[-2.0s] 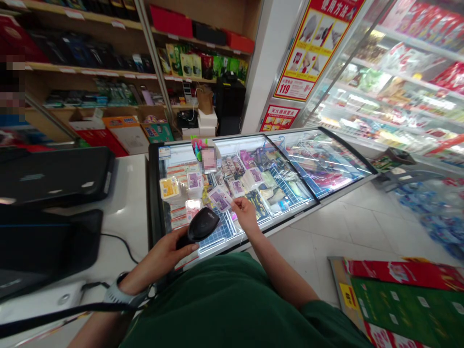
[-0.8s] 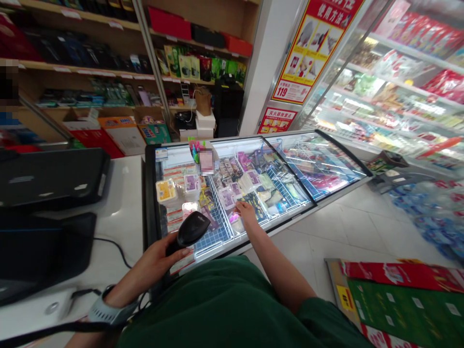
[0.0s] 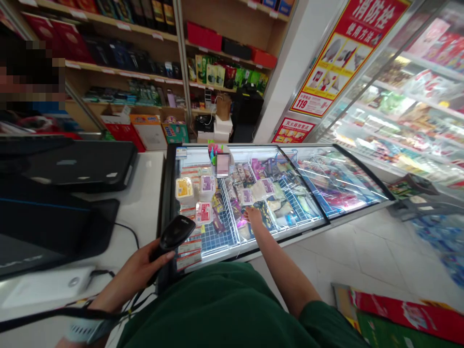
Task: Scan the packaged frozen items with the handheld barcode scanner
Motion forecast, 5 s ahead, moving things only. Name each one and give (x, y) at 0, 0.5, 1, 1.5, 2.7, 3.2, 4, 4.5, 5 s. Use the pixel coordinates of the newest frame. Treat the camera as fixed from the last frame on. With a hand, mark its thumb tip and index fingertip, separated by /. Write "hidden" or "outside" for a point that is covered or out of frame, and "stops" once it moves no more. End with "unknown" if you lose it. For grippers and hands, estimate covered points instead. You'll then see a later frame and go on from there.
black handheld barcode scanner: (175, 234) (158, 242) (167, 235) (192, 234) (202, 232) (199, 232) (191, 236) (156, 225) (138, 204)
clear tub with red label: (204, 212) (202, 212) (208, 214) (226, 208) (224, 207) (235, 202) (247, 195) stops
left hand: (177, 252)/(179, 243) (161, 260)/(163, 252) (168, 253)/(174, 243) (190, 255)/(196, 235) (200, 251)/(205, 230) (197, 250)/(202, 229) (186, 252)/(189, 236) (157, 241)/(164, 234) (143, 225)/(147, 215)
right hand: (243, 207)/(244, 208) (206, 218)/(210, 222) (217, 217)/(219, 221) (237, 214)/(237, 213) (235, 215)/(235, 213) (243, 209)/(243, 208) (252, 201)/(252, 207) (206, 218)/(212, 220) (203, 220)/(209, 223)

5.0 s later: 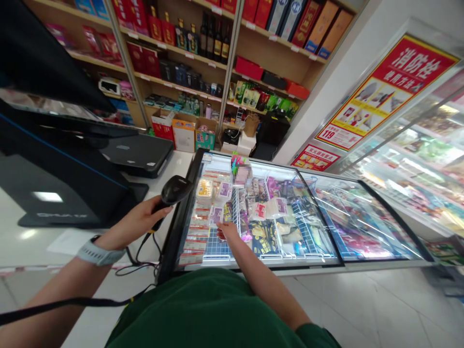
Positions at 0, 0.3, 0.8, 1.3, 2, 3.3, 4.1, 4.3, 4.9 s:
black handheld barcode scanner: (174, 191) (206, 218) (217, 229) (226, 233) (230, 233) (197, 230) (190, 231) (191, 230) (210, 229)
clear tub with purple label: (216, 216) (221, 218) (239, 218) (245, 217) (244, 218) (261, 210) stops
clear tub with blue label: hidden hidden hidden (221, 215) (221, 215) (221, 215) (217, 214) (218, 214) (239, 217)
left hand: (174, 209)/(177, 203) (196, 232)/(202, 217) (208, 243)/(215, 230) (221, 247)/(227, 237) (224, 248)/(228, 241) (187, 244)/(190, 230) (181, 244)/(183, 231) (182, 244)/(184, 231) (200, 240)/(205, 225)
right hand: (215, 222)/(220, 226) (222, 223)/(224, 227) (243, 226)/(245, 227) (250, 226)/(250, 225) (250, 227)/(250, 226) (263, 216)/(265, 221) (215, 222)/(223, 225) (218, 223)/(223, 225) (244, 225)/(246, 226)

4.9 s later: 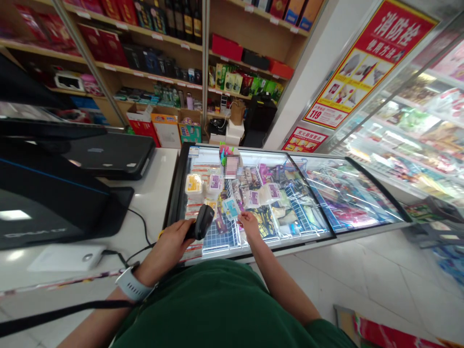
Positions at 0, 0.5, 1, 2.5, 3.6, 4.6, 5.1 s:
black handheld barcode scanner: (202, 223) (229, 226) (230, 227) (193, 222) (186, 228) (216, 224) (228, 227)
clear tub with blue label: (231, 208) (243, 204) (242, 204) (253, 198) stops
clear tub with yellow label: hidden (213, 210) (213, 210) (213, 210) (213, 210) (243, 205) (244, 206)
left hand: (192, 236)/(196, 221) (223, 244)/(226, 234) (224, 244)/(226, 236) (190, 238)/(189, 224) (178, 243)/(180, 229) (212, 240)/(215, 224) (222, 242)/(227, 227)
right hand: (238, 215)/(240, 215) (250, 212)/(252, 210) (250, 213)/(252, 211) (258, 206)/(257, 207) (218, 215)/(218, 218) (249, 214)/(248, 213) (251, 213)/(250, 212)

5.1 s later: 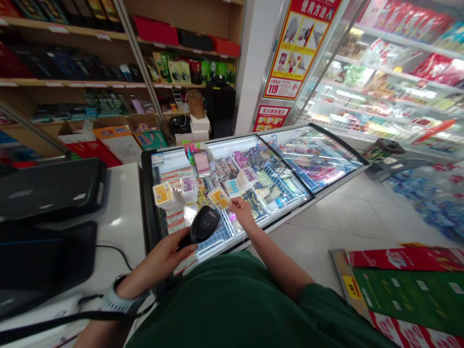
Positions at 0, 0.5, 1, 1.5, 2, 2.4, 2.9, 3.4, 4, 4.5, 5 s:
black handheld barcode scanner: (203, 226) (204, 226) (205, 226) (203, 229) (190, 235) (170, 243) (164, 249) (168, 246) (179, 238) (204, 229) (220, 227)
clear tub with yellow label: (220, 199) (219, 199) (220, 199) (226, 195) (232, 188) (234, 186) (234, 186) (234, 186) (234, 186) (234, 186) hidden
clear tub with purple label: hidden hidden hidden (190, 213) (190, 213) (190, 213) (186, 213) (190, 214) (209, 213) (231, 193) (235, 191)
left hand: (199, 244)/(204, 227) (201, 243)/(204, 226) (201, 243)/(205, 229) (199, 247)/(201, 229) (187, 253)/(189, 235) (166, 259)/(165, 245) (158, 267)/(158, 253) (161, 263)/(161, 248) (173, 255)/(172, 238) (199, 247)/(202, 226) (212, 244)/(215, 226)
right hand: (229, 204)/(229, 203) (229, 204)/(229, 204) (229, 204)/(229, 203) (234, 198)/(234, 199) (239, 189)/(241, 194) (219, 207)/(221, 213) (179, 227)/(198, 210) (189, 228)/(203, 211) (215, 220)/(221, 208) (233, 205)/(241, 192) (234, 202)/(245, 191)

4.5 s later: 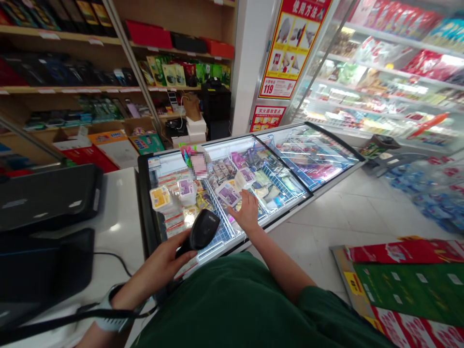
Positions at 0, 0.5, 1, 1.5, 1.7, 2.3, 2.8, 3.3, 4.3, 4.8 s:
black handheld barcode scanner: (202, 231) (218, 229) (219, 229) (218, 229) (217, 231) (192, 241) (182, 246) (164, 255) (170, 241) (214, 228)
clear tub with yellow label: (191, 217) (191, 217) (191, 217) (191, 217) (191, 217) (191, 217) (191, 217) (188, 216) (216, 211) (227, 193)
left hand: (197, 250)/(200, 229) (211, 247)/(213, 228) (211, 247)/(214, 228) (211, 248)/(213, 230) (210, 249)/(212, 231) (188, 259)/(191, 241) (178, 265)/(180, 247) (160, 276)/(161, 259) (167, 260)/(169, 244) (208, 250)/(211, 228)
right hand: (231, 206)/(239, 193) (232, 203)/(243, 192) (231, 203)/(241, 192) (231, 204)/(241, 193) (232, 203)/(243, 193) (230, 194)/(240, 190) (227, 210)/(229, 208) (181, 230)/(199, 212) (223, 219)/(224, 207) (232, 204)/(237, 192)

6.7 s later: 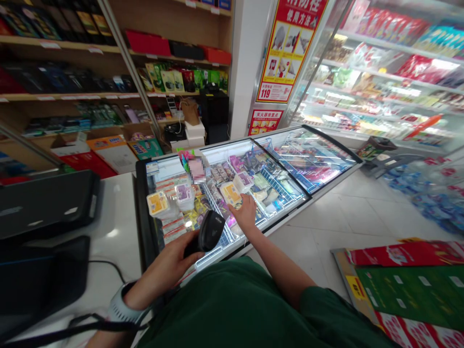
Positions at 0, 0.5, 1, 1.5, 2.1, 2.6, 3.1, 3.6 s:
black handheld barcode scanner: (210, 232) (192, 235) (187, 239) (172, 249) (173, 247) (197, 238) (202, 238) (201, 238)
clear tub with purple label: (183, 192) (183, 192) (183, 192) (183, 192) (194, 198) (211, 200) (215, 200) (214, 201)
left hand: (203, 251)/(206, 232) (184, 251)/(187, 233) (176, 257)/(181, 238) (160, 269)/(166, 247) (165, 266)/(170, 246) (190, 259)/(194, 241) (196, 258)/(200, 244) (195, 258)/(198, 242)
right hand: (230, 204)/(240, 195) (227, 198)/(238, 192) (212, 209)/(214, 204) (183, 196)/(189, 202) (198, 200)/(202, 202) (220, 203)/(222, 202) (225, 204)/(226, 203) (224, 204)/(226, 203)

